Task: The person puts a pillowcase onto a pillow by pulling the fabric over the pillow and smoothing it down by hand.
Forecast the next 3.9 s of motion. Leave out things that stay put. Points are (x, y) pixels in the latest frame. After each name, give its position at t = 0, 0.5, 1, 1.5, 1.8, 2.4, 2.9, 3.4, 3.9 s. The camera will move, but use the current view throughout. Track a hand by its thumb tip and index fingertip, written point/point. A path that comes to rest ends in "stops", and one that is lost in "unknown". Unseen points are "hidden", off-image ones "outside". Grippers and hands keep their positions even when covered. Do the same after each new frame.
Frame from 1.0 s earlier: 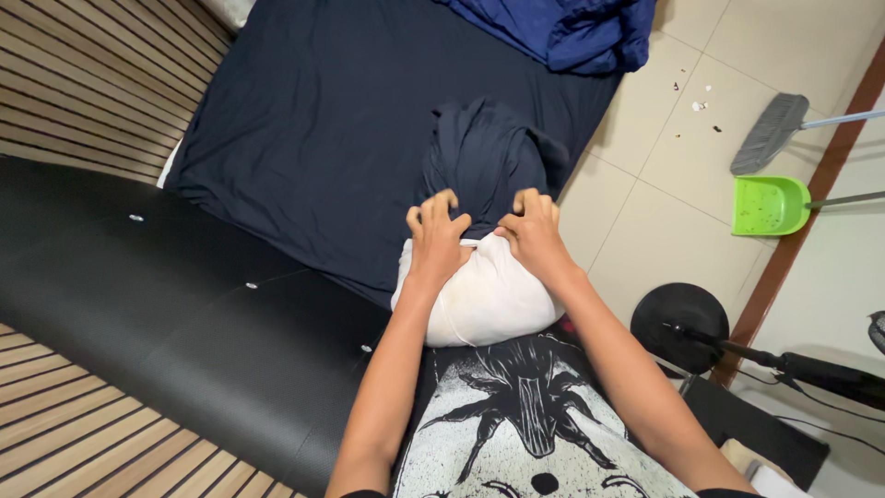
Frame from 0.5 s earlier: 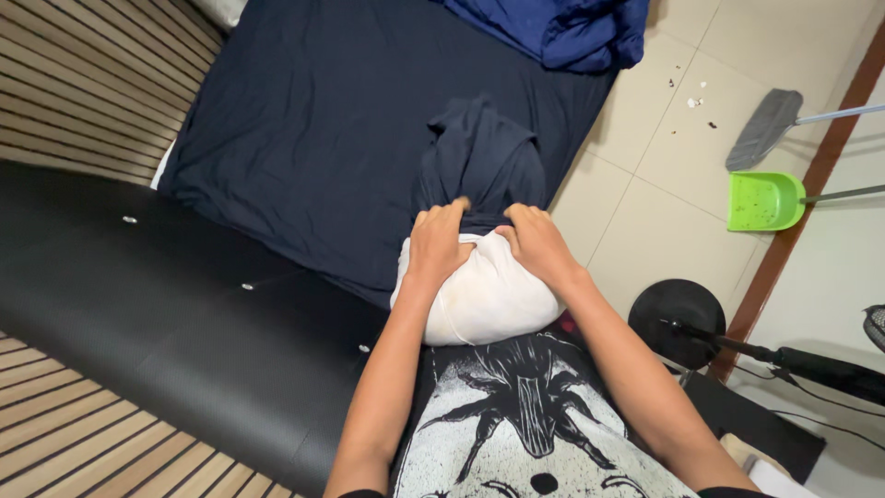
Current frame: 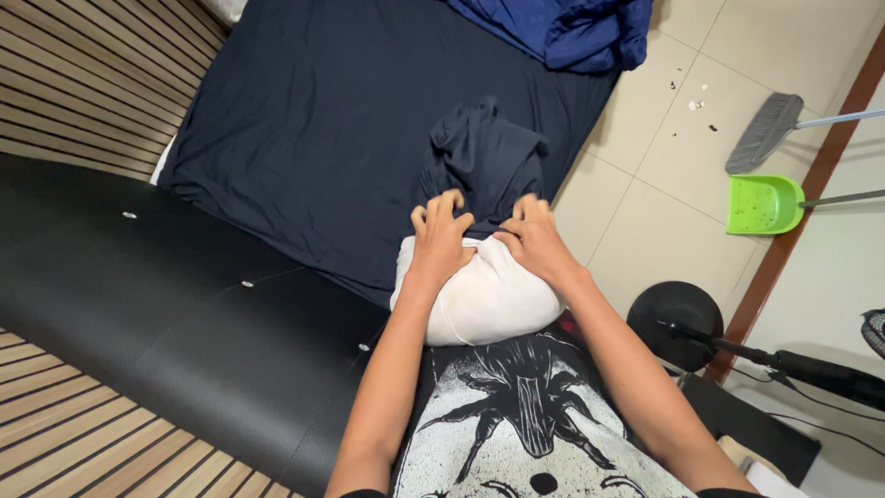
left hand: (472, 250)/(470, 229) (471, 245)/(470, 189) (468, 249)/(468, 236) (472, 242)/(473, 193) (470, 244)/(476, 216) (479, 247)/(479, 211) (474, 250)/(464, 228) (466, 229)/(463, 223) (494, 262)/(453, 191)
right hand: (497, 238)/(501, 230) (495, 232)/(504, 222) (498, 239)/(496, 229) (494, 234)/(503, 220) (497, 237)/(502, 196) (510, 239)/(506, 223) (520, 244)/(513, 241) (505, 231)/(500, 204) (501, 226)/(512, 222)

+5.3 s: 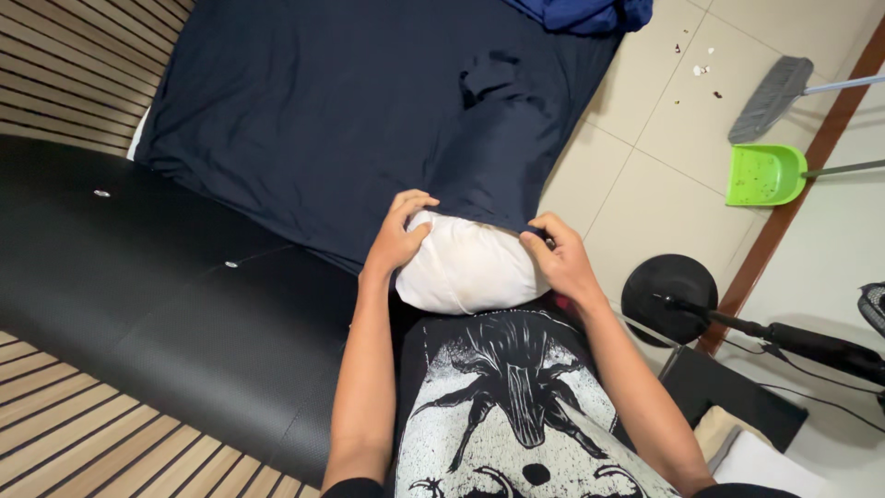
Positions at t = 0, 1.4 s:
white pillow: (472, 266) (512, 256)
left hand: (428, 227)/(434, 207) (458, 227)/(452, 210)

